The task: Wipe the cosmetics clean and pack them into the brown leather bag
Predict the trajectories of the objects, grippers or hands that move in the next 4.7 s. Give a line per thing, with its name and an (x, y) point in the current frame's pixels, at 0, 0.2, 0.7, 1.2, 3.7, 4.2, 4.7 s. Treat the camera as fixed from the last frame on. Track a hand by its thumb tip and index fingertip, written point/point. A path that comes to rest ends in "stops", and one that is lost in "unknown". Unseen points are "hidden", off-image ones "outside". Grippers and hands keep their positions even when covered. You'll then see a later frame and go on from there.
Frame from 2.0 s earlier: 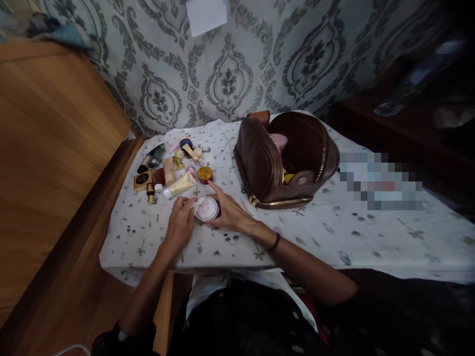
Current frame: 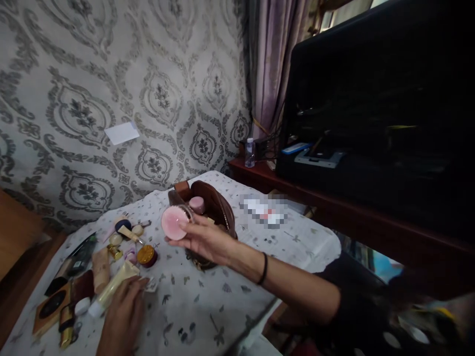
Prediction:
round pink compact: (176, 222) (197, 189) (199, 180) (197, 184) (199, 198) stops
left hand: (141, 295)/(148, 284) (145, 294)/(153, 275) (206, 202)/(204, 202) (204, 211)/(203, 208) unknown
right hand: (179, 222)/(172, 216) (198, 184)/(192, 180) (197, 173)/(201, 175) (196, 177)/(191, 176) (199, 190)/(196, 190) stops

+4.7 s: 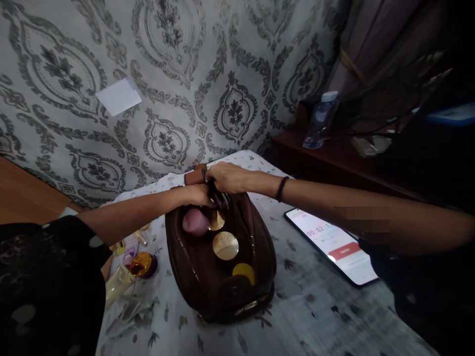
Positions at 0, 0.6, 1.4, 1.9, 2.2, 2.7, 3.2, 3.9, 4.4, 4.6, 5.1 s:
square gold compact with black circle: hidden hidden hidden hidden hidden hidden (50, 299) (50, 299) (50, 298) (45, 305) (25, 332)
pink-capped bottle: (195, 222) (193, 225) (207, 206) (208, 204) (203, 199) stops
left hand: (214, 208)/(214, 202) (220, 228)/(206, 214) (199, 217)/(204, 196) (198, 210)/(208, 190) (192, 196)/(198, 192) (181, 174)/(191, 174) (99, 261)/(112, 250) (51, 338)/(69, 326) (48, 323)/(56, 292) unknown
right hand: (217, 185)/(207, 183) (216, 186)/(208, 184) (215, 187)/(210, 184) (217, 187)/(209, 184) (216, 183)/(207, 182) (214, 184)/(208, 184) (216, 183)/(209, 174) outside outside outside outside/(127, 345)

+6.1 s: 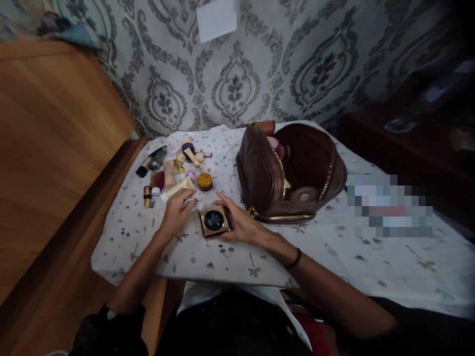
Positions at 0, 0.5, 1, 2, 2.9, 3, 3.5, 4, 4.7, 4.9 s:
crumpled white wipe: (197, 201) (217, 210) (214, 203) (196, 213) (197, 233) (198, 234) (191, 223) (199, 232) (197, 223) (203, 212)
left hand: (195, 199)/(199, 197) (219, 212)/(225, 209) (208, 205)/(221, 205) (190, 214)/(203, 210) (189, 237)/(202, 228) (190, 238)/(202, 229) (186, 228)/(194, 222) (190, 237)/(202, 227) (188, 224)/(201, 218) (194, 214)/(208, 211)
right hand: (216, 239)/(216, 191) (216, 238)/(218, 188) (215, 237)/(221, 186) (214, 238)/(214, 195) (212, 235)/(212, 199) (211, 234)/(212, 200) (217, 234)/(210, 207) (213, 235)/(211, 208) (213, 234)/(211, 204) (214, 233)/(212, 200)

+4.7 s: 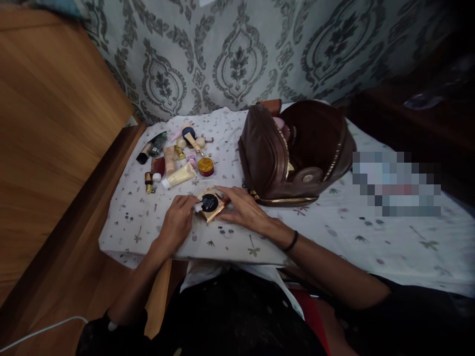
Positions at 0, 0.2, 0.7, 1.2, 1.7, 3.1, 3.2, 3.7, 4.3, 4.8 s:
crumpled white wipe: (198, 207) (205, 197) (224, 214) (203, 221) (205, 234) (182, 214) (183, 214) (178, 206) (175, 210) (169, 208)
square gold compact with black circle: (212, 205) (211, 205) (226, 204) (209, 204) (208, 204) (199, 207) (198, 206) (201, 206) (195, 205) (185, 205)
left hand: (189, 208)/(202, 202) (195, 198)/(209, 195) (218, 210)/(228, 214) (193, 228)/(210, 225) (196, 230)/(212, 226) (185, 212)/(186, 208) (186, 212)/(187, 208) (178, 210)/(181, 202) (173, 217)/(179, 205) (162, 211)/(173, 202)
right hand: (214, 217)/(212, 188) (215, 216)/(214, 184) (222, 212)/(219, 175) (216, 215)/(215, 180) (214, 219)/(203, 187) (207, 216)/(203, 204) (206, 214)/(203, 204) (204, 214)/(199, 201) (197, 211)/(187, 202) (191, 211)/(183, 203)

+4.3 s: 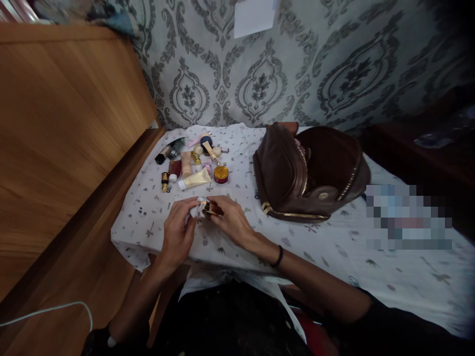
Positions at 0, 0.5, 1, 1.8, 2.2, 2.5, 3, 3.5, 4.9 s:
crumpled white wipe: (197, 209) (188, 206) (203, 209) (187, 204) (189, 205) (210, 213) (191, 206) (198, 214) (208, 216)
square gold compact with black circle: (212, 208) (201, 206) (208, 208) (205, 208) (202, 207) (204, 207) (208, 207) (212, 213) (218, 214)
left hand: (194, 214)/(202, 204) (181, 209)/(193, 201) (194, 213)/(207, 204) (186, 207)/(191, 199) (182, 208)/(194, 199) (201, 216)/(215, 208) (189, 210)/(198, 201) (191, 215)/(203, 207) (200, 219)/(211, 209)
right hand: (212, 214)/(204, 203) (206, 213)/(199, 204) (209, 214)/(200, 206) (210, 217)/(206, 206) (206, 217)/(200, 206) (211, 218)/(201, 207) (210, 212)/(207, 202) (213, 221)/(208, 193) (217, 223)/(211, 192)

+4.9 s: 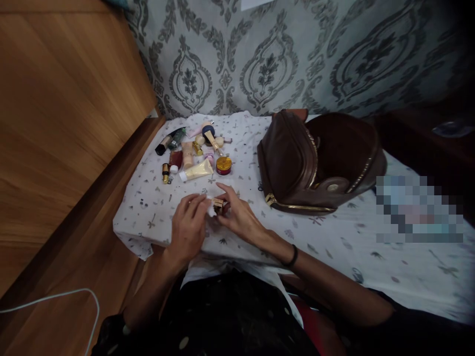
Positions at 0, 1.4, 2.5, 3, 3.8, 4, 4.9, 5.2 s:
crumpled white wipe: (211, 208) (199, 194) (204, 195) (230, 197) (206, 217) (201, 222) (186, 196) (192, 198)
square gold compact with black circle: (220, 206) (216, 206) (217, 205) (230, 206) (217, 206) (217, 206) (213, 199) (219, 198)
left hand: (202, 211)/(214, 201) (199, 196)/(204, 193) (202, 196)/(208, 195) (222, 195)/(233, 197) (206, 224)/(220, 229) (197, 221)/(211, 221) (191, 195)/(190, 192) (195, 197)/(195, 192)
right hand: (219, 215)/(213, 184) (220, 220)/(219, 189) (224, 222)/(228, 181) (223, 222)/(234, 176) (223, 221)/(224, 185) (223, 222)/(220, 195) (221, 207)/(216, 192) (224, 203)/(219, 194)

